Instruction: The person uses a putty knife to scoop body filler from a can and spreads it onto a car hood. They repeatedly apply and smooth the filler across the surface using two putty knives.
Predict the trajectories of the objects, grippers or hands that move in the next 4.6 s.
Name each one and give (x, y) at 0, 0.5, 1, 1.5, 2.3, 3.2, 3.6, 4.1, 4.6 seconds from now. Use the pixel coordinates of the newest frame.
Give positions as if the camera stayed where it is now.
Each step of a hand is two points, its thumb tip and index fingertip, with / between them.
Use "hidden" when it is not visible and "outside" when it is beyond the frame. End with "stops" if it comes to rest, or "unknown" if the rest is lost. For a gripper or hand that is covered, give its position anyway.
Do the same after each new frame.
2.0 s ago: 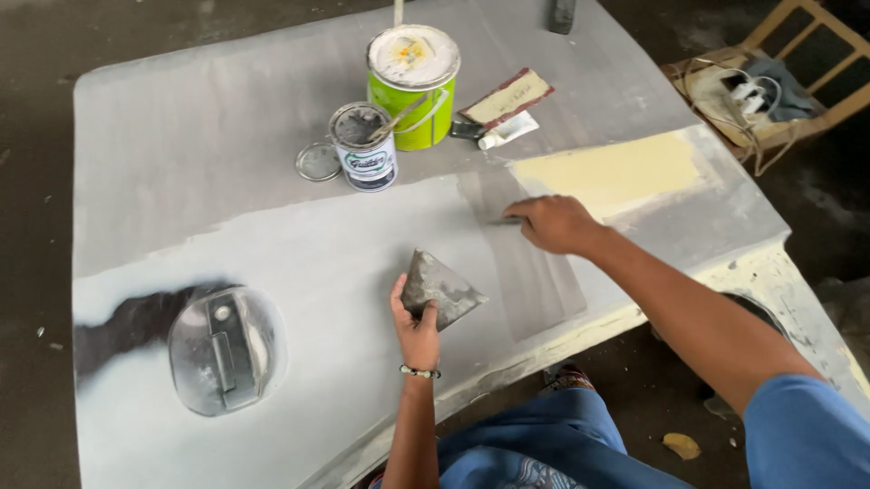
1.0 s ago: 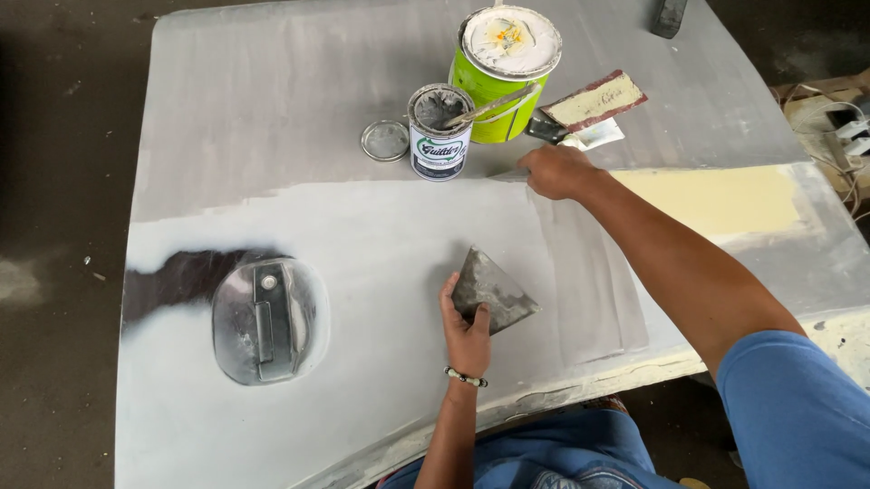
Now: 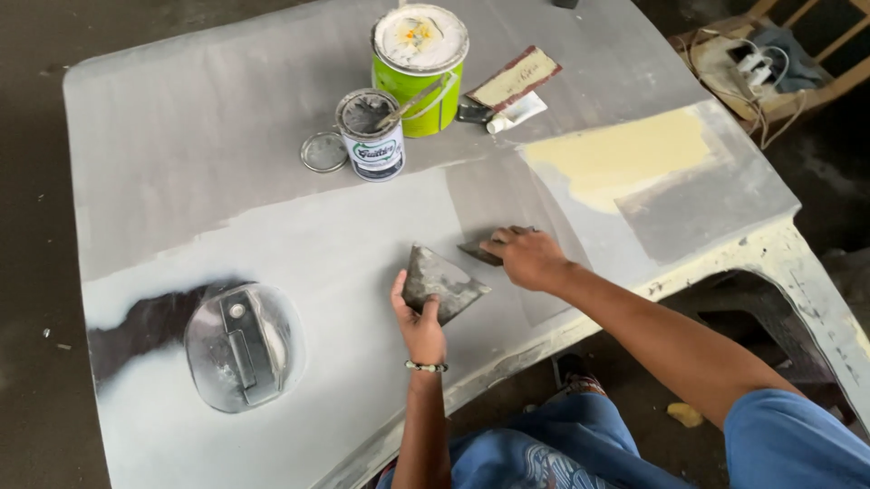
triangular metal putty scraper: (439, 287) (433, 288) (435, 292) (434, 292) (430, 290) (431, 295) (411, 306) (406, 314) (406, 316)
triangular metal putty scraper: (485, 249) (520, 320) (528, 336) (496, 218) (426, 166) (435, 200) (469, 259) (497, 340) (493, 276)
left hand: (434, 296)/(405, 270) (430, 299)/(400, 271) (431, 303)/(402, 275) (428, 304)/(399, 276) (426, 304)/(396, 276) (428, 308)/(398, 280) (404, 320)/(373, 295) (401, 327)/(368, 303) (400, 329)/(368, 303)
right hand: (514, 261)/(486, 244) (537, 341)/(514, 316) (563, 351)/(527, 331) (524, 228)/(492, 218) (457, 166)/(430, 164) (466, 206)/(439, 196) (493, 270)/(467, 254) (517, 357)/(491, 334) (525, 286)/(490, 270)

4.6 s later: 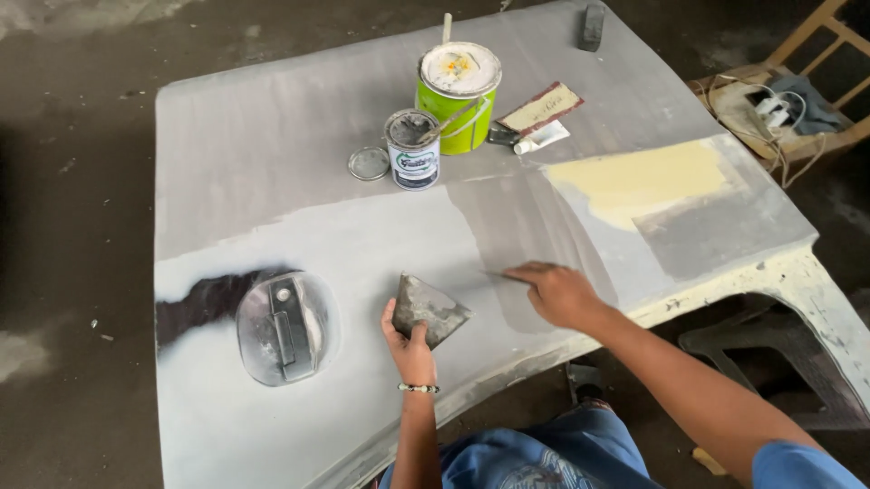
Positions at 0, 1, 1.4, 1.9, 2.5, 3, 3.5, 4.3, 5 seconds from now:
triangular metal putty scraper: (428, 311) (416, 199) (410, 184) (421, 240) (431, 291) (425, 304) (424, 308) (451, 306) (441, 309)
triangular metal putty scraper: (510, 276) (445, 185) (444, 184) (440, 186) (446, 218) (470, 277) (486, 353) (525, 275) (483, 254)
left hand: (421, 322)/(394, 297) (410, 212)/(397, 181) (404, 193)/(395, 168) (408, 250)/(397, 225) (420, 305)/(396, 273) (414, 319)/(397, 287) (415, 323)/(399, 291) (442, 316)/(416, 291) (433, 318)/(410, 295)
right hand: (539, 285)/(507, 270) (471, 187)/(447, 184) (466, 189)/(444, 186) (466, 189)/(443, 186) (473, 227)/(449, 217) (492, 295)/(469, 274) (499, 373)/(482, 345) (536, 283)/(531, 273) (501, 261)/(480, 244)

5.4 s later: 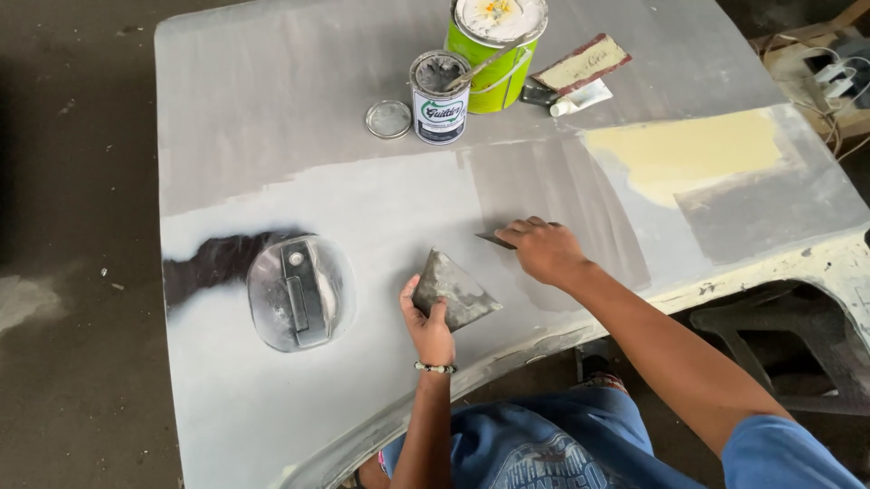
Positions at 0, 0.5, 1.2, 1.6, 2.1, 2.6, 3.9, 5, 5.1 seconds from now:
triangular metal putty scraper: (451, 291) (448, 290) (445, 293) (458, 291) (486, 246) (484, 243) (488, 259) (522, 254) (528, 248)
triangular metal putty scraper: (498, 238) (512, 274) (531, 348) (562, 234) (539, 144) (531, 143) (567, 273) (578, 146) (572, 138)
left hand: (441, 300)/(418, 276) (438, 299)/(414, 274) (435, 301)/(413, 277) (444, 299)/(422, 274) (475, 254)/(451, 229) (473, 250)/(451, 228) (477, 268)/(453, 243) (511, 262)/(489, 237) (516, 258)/(494, 231)
right hand: (528, 246)/(502, 232) (527, 299)/(507, 270) (552, 370)/(527, 342) (589, 251)/(557, 228) (563, 150)/(535, 140) (554, 145)/(525, 143) (581, 292)/(555, 272) (600, 155)/(571, 145) (595, 148)/(565, 138)

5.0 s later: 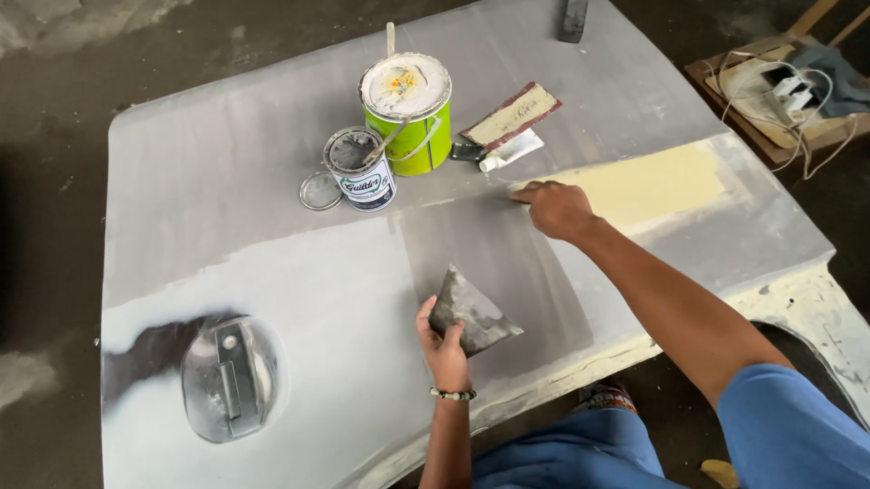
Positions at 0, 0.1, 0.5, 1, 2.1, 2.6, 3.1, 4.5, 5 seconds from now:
triangular metal putty scraper: (469, 314) (473, 307) (472, 308) (469, 308) (473, 334) (450, 340) (440, 329) (436, 348) (418, 323)
triangular metal putty scraper: (519, 198) (513, 190) (511, 195) (518, 221) (569, 363) (536, 253) (490, 190) (530, 385) (464, 226)
left hand: (457, 322)/(434, 297) (461, 318)/(438, 292) (460, 316)/(438, 291) (458, 317)/(436, 291) (462, 340)/(441, 312) (438, 350)/(416, 324) (430, 339)/(406, 315) (425, 358)/(401, 332) (407, 334)/(384, 313)
right hand: (541, 206)/(514, 197) (536, 199)/(509, 190) (537, 199)/(506, 193) (547, 227)/(520, 221) (599, 374)/(569, 351) (555, 265)/(527, 251) (513, 195)/(486, 188) (561, 404)/(532, 377) (484, 238)/(458, 225)

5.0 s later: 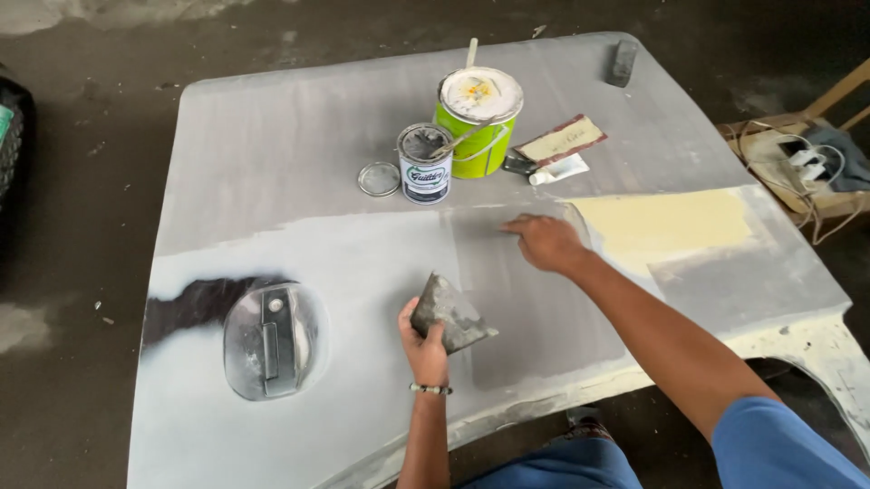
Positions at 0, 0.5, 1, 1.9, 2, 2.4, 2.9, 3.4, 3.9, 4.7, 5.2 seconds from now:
triangular metal putty scraper: (450, 314) (451, 264) (450, 274) (425, 325) (428, 331) (447, 342) (434, 329) (432, 318) (444, 320) (414, 295) (419, 280)
triangular metal putty scraper: (508, 228) (487, 203) (489, 228) (513, 371) (510, 387) (523, 321) (518, 307) (495, 339) (540, 277) (500, 323) (474, 339)
left hand: (438, 323)/(418, 300) (441, 272)/(424, 248) (440, 280)/(425, 257) (415, 334)/(397, 310) (416, 339)/(397, 313) (436, 350)/(416, 324) (421, 335)/(397, 312) (420, 324)/(397, 303) (424, 317)/(415, 288) (399, 297)/(382, 275) (413, 294)/(391, 276)
right hand: (527, 241)/(502, 226) (511, 209)/(489, 203) (516, 230)/(491, 226) (534, 393)/(509, 365) (539, 403)/(514, 376) (527, 329)/(525, 319) (527, 314)/(524, 304) (499, 347)/(499, 327) (549, 266)/(552, 250) (515, 307)/(508, 306) (488, 328)/(482, 316)

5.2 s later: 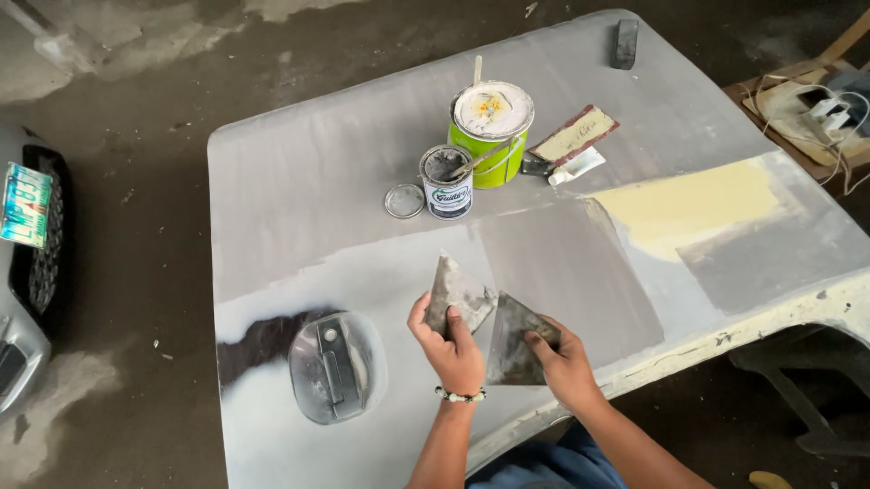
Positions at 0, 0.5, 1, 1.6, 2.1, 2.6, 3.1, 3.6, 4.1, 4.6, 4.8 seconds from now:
triangular metal putty scraper: (457, 296) (479, 303) (439, 309) (438, 302) (438, 306) (440, 314) (436, 323) (438, 324) (440, 330) (478, 330) (470, 308)
triangular metal putty scraper: (517, 344) (520, 271) (469, 211) (466, 217) (484, 248) (503, 295) (520, 350) (533, 380) (532, 385) (537, 348) (536, 371)
left hand: (453, 311)/(428, 296) (474, 317)/(463, 297) (428, 316)/(410, 304) (427, 308)/(409, 295) (428, 314)/(408, 300) (427, 321)/(406, 306) (424, 328)/(405, 311) (426, 331)/(407, 314) (427, 335)/(407, 318) (465, 334)/(446, 315) (457, 314)/(437, 297)
right hand: (529, 332)/(521, 319) (526, 265)/(522, 251) (489, 214)/(471, 210) (489, 221)/(466, 217) (504, 253)/(481, 245) (517, 309)/(493, 295) (529, 371)/(505, 351) (536, 407)/(514, 381) (545, 408)/(520, 384) (539, 356)/(536, 326) (544, 375)/(537, 354)

